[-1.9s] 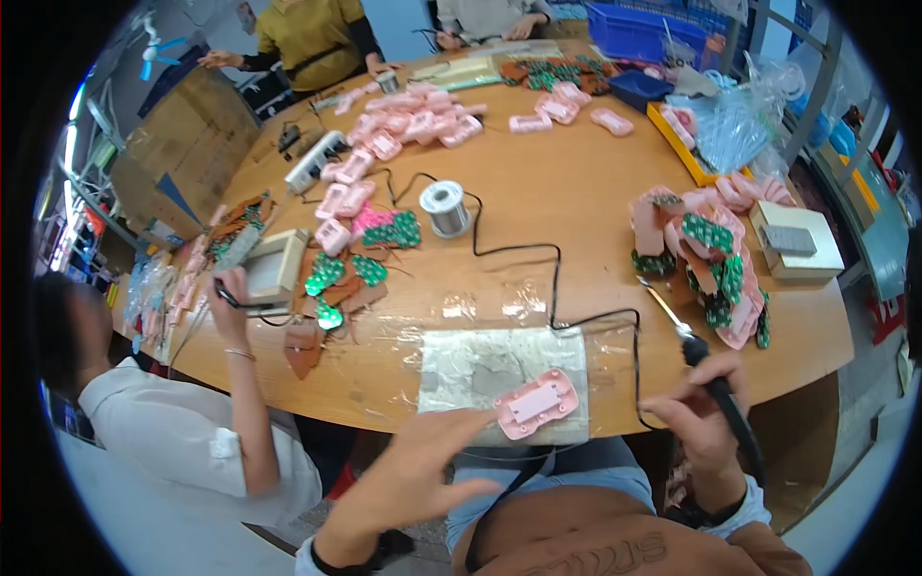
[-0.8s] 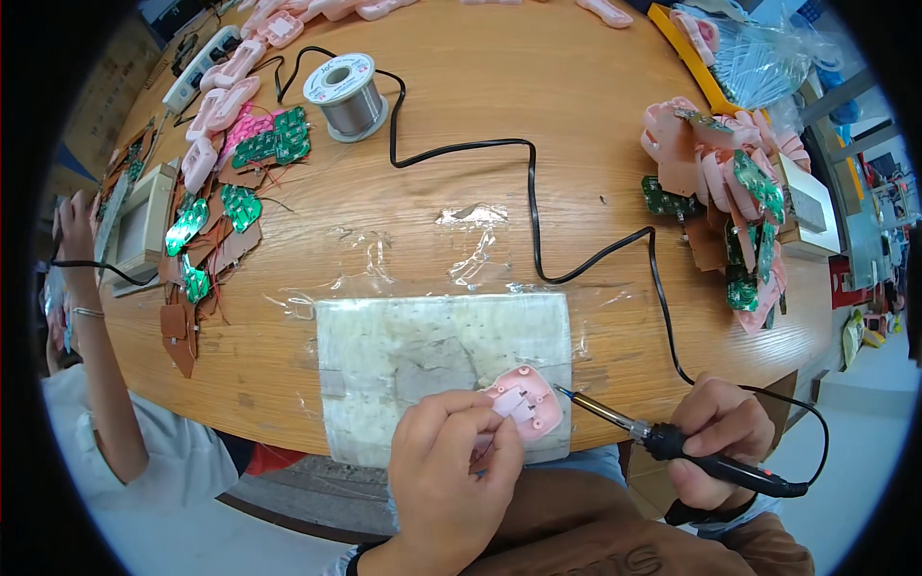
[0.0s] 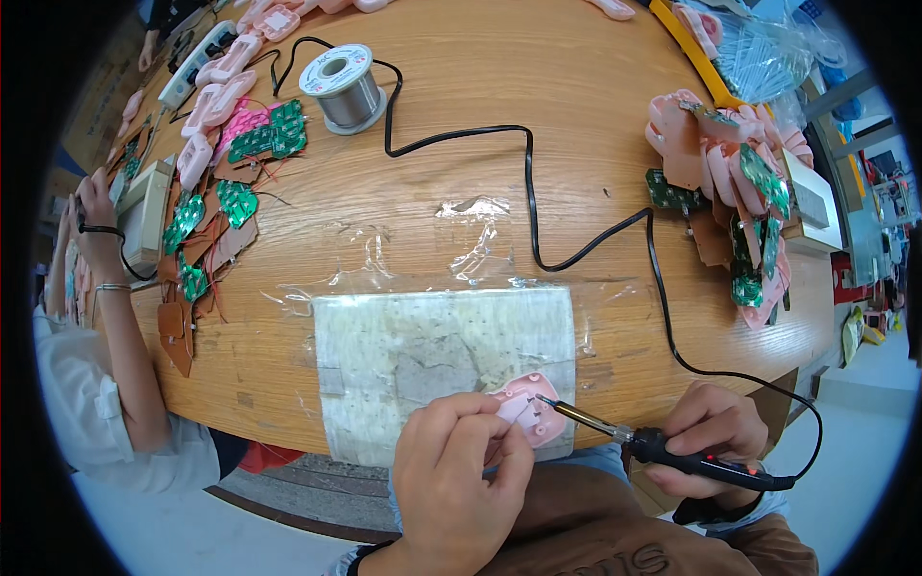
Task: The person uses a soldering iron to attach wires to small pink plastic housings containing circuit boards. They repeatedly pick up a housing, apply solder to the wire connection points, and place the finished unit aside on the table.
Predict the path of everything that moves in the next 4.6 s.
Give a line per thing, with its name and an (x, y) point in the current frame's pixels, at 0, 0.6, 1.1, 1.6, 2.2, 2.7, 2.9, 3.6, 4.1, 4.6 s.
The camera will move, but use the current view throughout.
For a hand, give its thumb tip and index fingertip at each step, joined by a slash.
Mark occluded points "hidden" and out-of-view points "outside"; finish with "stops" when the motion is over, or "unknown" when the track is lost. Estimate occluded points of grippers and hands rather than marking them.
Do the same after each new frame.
black soldering iron: (655, 446) (647, 452) (650, 452) (663, 453) (653, 460) (719, 425) (733, 422) (655, 462) (648, 461) (728, 357)
pink plastic housing: (516, 418) (515, 417) (516, 416) (522, 417) (523, 416) (510, 439) (510, 439) (521, 415) (520, 416) (556, 438)
left hand: (507, 432)/(502, 431) (508, 430)/(504, 432) (508, 430)/(504, 432) (513, 437)/(511, 436) (522, 439)/(517, 437) (495, 120)/(483, 125) (527, 298)/(515, 286) (516, 432)/(514, 423) (519, 432)/(518, 424) (580, 443)/(586, 447)
right hand: (640, 475)/(674, 446) (632, 475)/(659, 456) (634, 475)/(664, 455) (644, 473)/(679, 454) (637, 480)/(665, 461) (702, 450)/(740, 424) (720, 453)/(755, 423) (640, 487)/(672, 466) (632, 484)/(660, 463) (636, 453)/(698, 392)

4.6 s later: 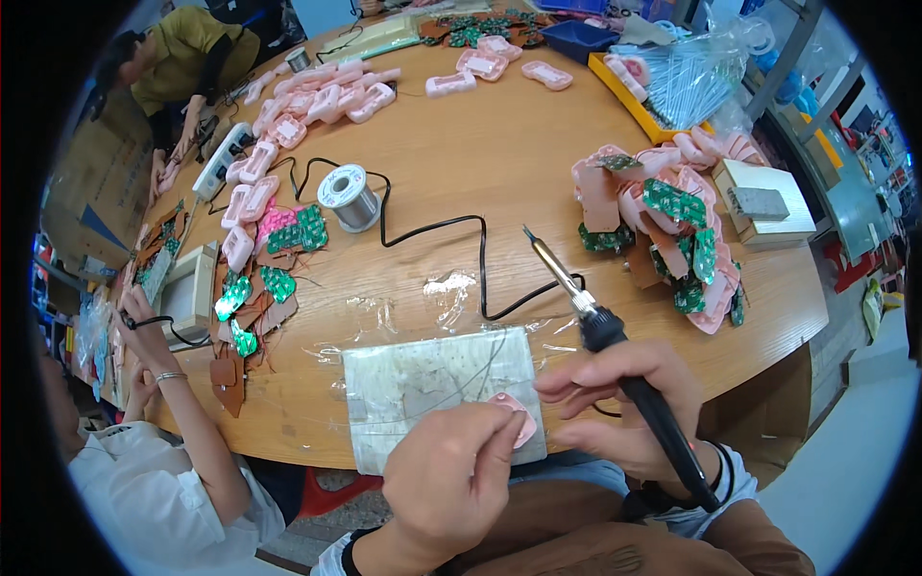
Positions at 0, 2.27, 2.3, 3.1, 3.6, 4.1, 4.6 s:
black soldering iron: (612, 346) (725, 293) (725, 294) (598, 375) (607, 399) (620, 460) (606, 464)
pink plastic housing: (504, 423) (487, 435) (487, 435) (487, 435) (487, 435) (501, 426) (502, 426)
green circuit board with wires: hidden (363, 409) (356, 407) (461, 443) (407, 433) hidden hidden
left hand: (514, 421)/(502, 410) (366, 414)/(372, 411) (361, 413)/(367, 409) (490, 470)/(420, 406) (450, 461)/(445, 452) (501, 449)/(495, 443) (497, 442)/(491, 439)
right hand: (557, 425)/(585, 372) (656, 312)/(695, 298) (654, 316)/(696, 300) (541, 440)/(586, 411) (562, 479)/(568, 423) (611, 478)/(628, 453) (598, 482)/(609, 469)

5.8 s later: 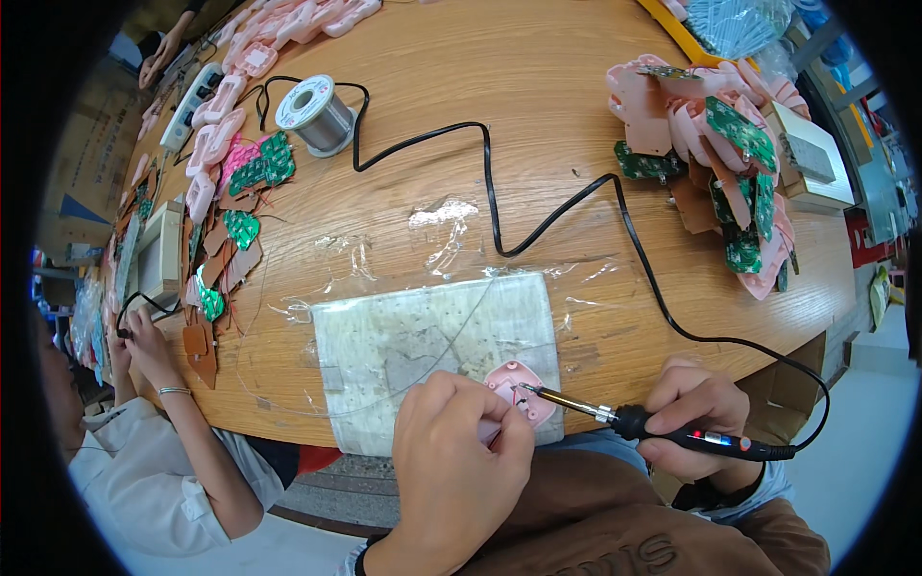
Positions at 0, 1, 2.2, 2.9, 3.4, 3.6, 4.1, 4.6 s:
black soldering iron: (643, 425) (679, 400) (632, 441) (658, 429) (655, 428) (656, 427) (664, 430) (701, 403)
left hand: (498, 417)/(494, 418) (504, 416)/(494, 420) (503, 407)/(491, 417) (504, 408)/(492, 416) (506, 409)/(493, 417) (506, 409)/(494, 417) (505, 409)/(491, 415) (497, 432)/(473, 366)
right hand: (632, 449)/(653, 425) (671, 429)/(705, 395) (611, 453)/(636, 442) (640, 442)/(667, 427) (636, 438)/(662, 425) (638, 438)/(664, 425) (646, 436)/(673, 424) (688, 415)/(718, 396)

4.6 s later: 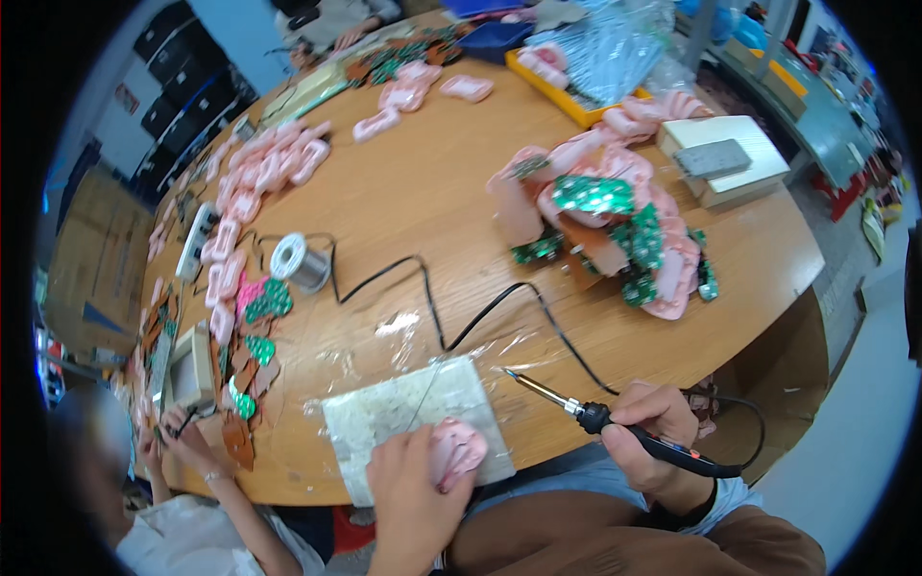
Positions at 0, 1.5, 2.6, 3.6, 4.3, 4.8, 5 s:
black soldering iron: (609, 423) (749, 359) (661, 308) (629, 340) (647, 354) (673, 333) (677, 336)
pink plastic housing: (454, 452) (479, 197) stops
pink plastic housing: hidden hidden hidden (359, 176) (435, 439) (397, 445) (397, 445)
left hand: (465, 475)/(432, 426) (423, 372)/(421, 369) (314, 180)/(298, 146) (350, 195)/(340, 181) (452, 459)/(433, 417) (491, 408)/(493, 380) (531, 347)/(535, 331)
right hand: (601, 435)/(624, 414) (767, 382)/(758, 355) (672, 316)/(677, 302) (637, 352)/(645, 331) (660, 371)/(672, 340) (690, 349)/(701, 323) (697, 355)/(706, 324)

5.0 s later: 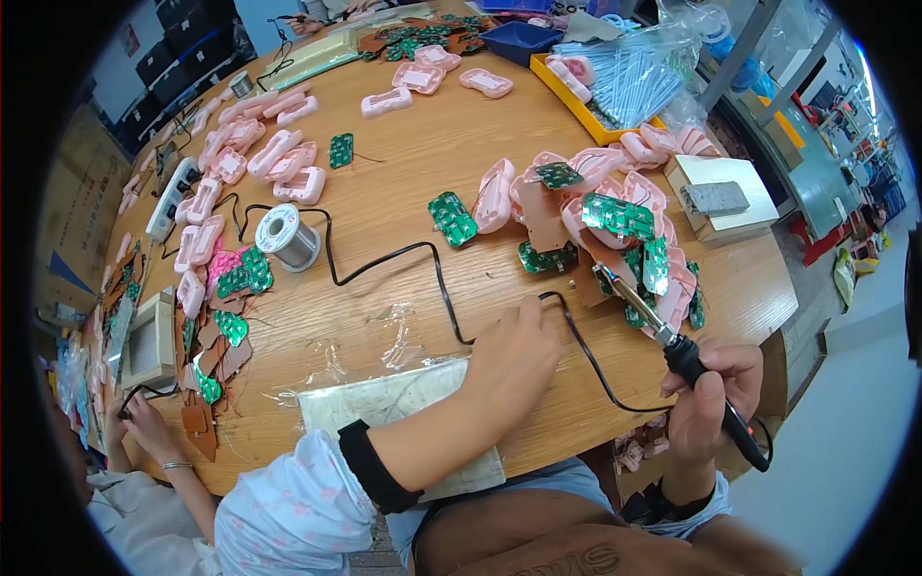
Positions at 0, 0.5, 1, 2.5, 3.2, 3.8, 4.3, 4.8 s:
black soldering iron: (687, 361) (637, 384) (551, 457) (557, 453) (549, 460) (596, 415) (599, 400) (546, 371)
pink plastic housing: (389, 449) (389, 449) (441, 440) stops
green circuit board with wires: (255, 271) (255, 271) (255, 271) (255, 271) (255, 271) (255, 271) (267, 268) (354, 421)
thin solder wire: (416, 383) hidden hidden hidden hidden hidden (346, 415) (346, 415)
left hand: (530, 356)/(536, 340) (392, 451)/(393, 446) (443, 455)/(431, 445) (443, 453)/(432, 449) (442, 453)/(432, 448) (365, 332)/(354, 320) (248, 251)/(242, 256) (346, 392)/(331, 340)
right hand: (707, 381)/(712, 353) (649, 414)/(663, 377) (542, 476)/(556, 455) (548, 472)/(561, 452) (542, 479)/(555, 460) (595, 430)/(619, 407) (596, 410)/(619, 392) (598, 443)/(553, 362)

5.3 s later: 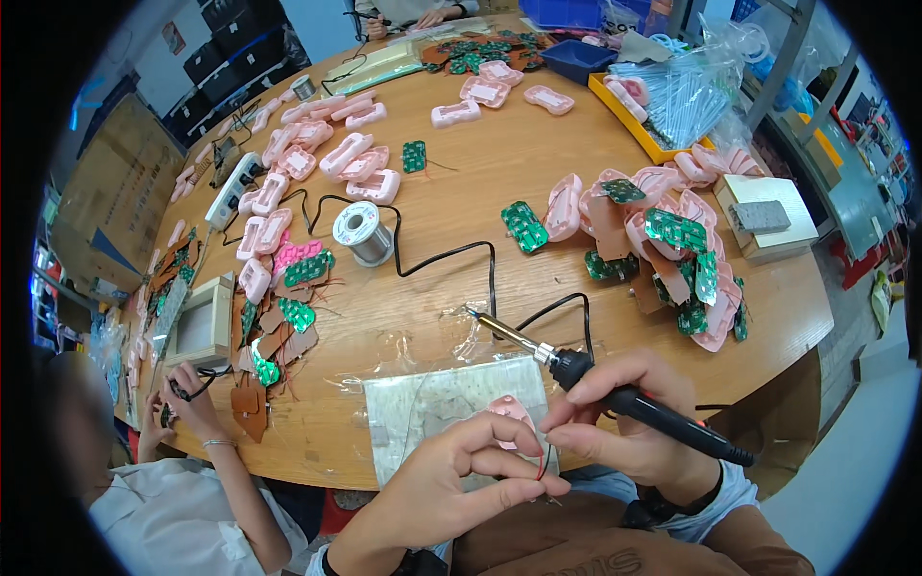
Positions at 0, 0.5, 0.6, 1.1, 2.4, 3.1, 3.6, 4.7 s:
black soldering iron: (591, 379) (630, 395) (646, 406) (635, 435) (620, 459) (630, 449) (615, 451) (651, 442)
pink plastic housing: (504, 428) (504, 428) (504, 428) (504, 428) (517, 434) stops
green circuit board with wires: (449, 441) (462, 473) hidden hidden (509, 458) (511, 455) hidden (508, 455)
left hand: (537, 485)/(533, 444) (484, 459)/(478, 453) (497, 455)/(491, 448) (501, 460)/(498, 461) (525, 448)/(523, 444) (526, 445)/(520, 444) (521, 442)/(513, 444) (518, 460)/(499, 419)
right hand: (555, 439)/(576, 393) (611, 458)/(643, 386) (633, 453)/(664, 401) (625, 459)/(650, 422) (613, 477)/(628, 461) (619, 467)/(634, 450) (607, 469)/(619, 453) (640, 462)/(656, 452)

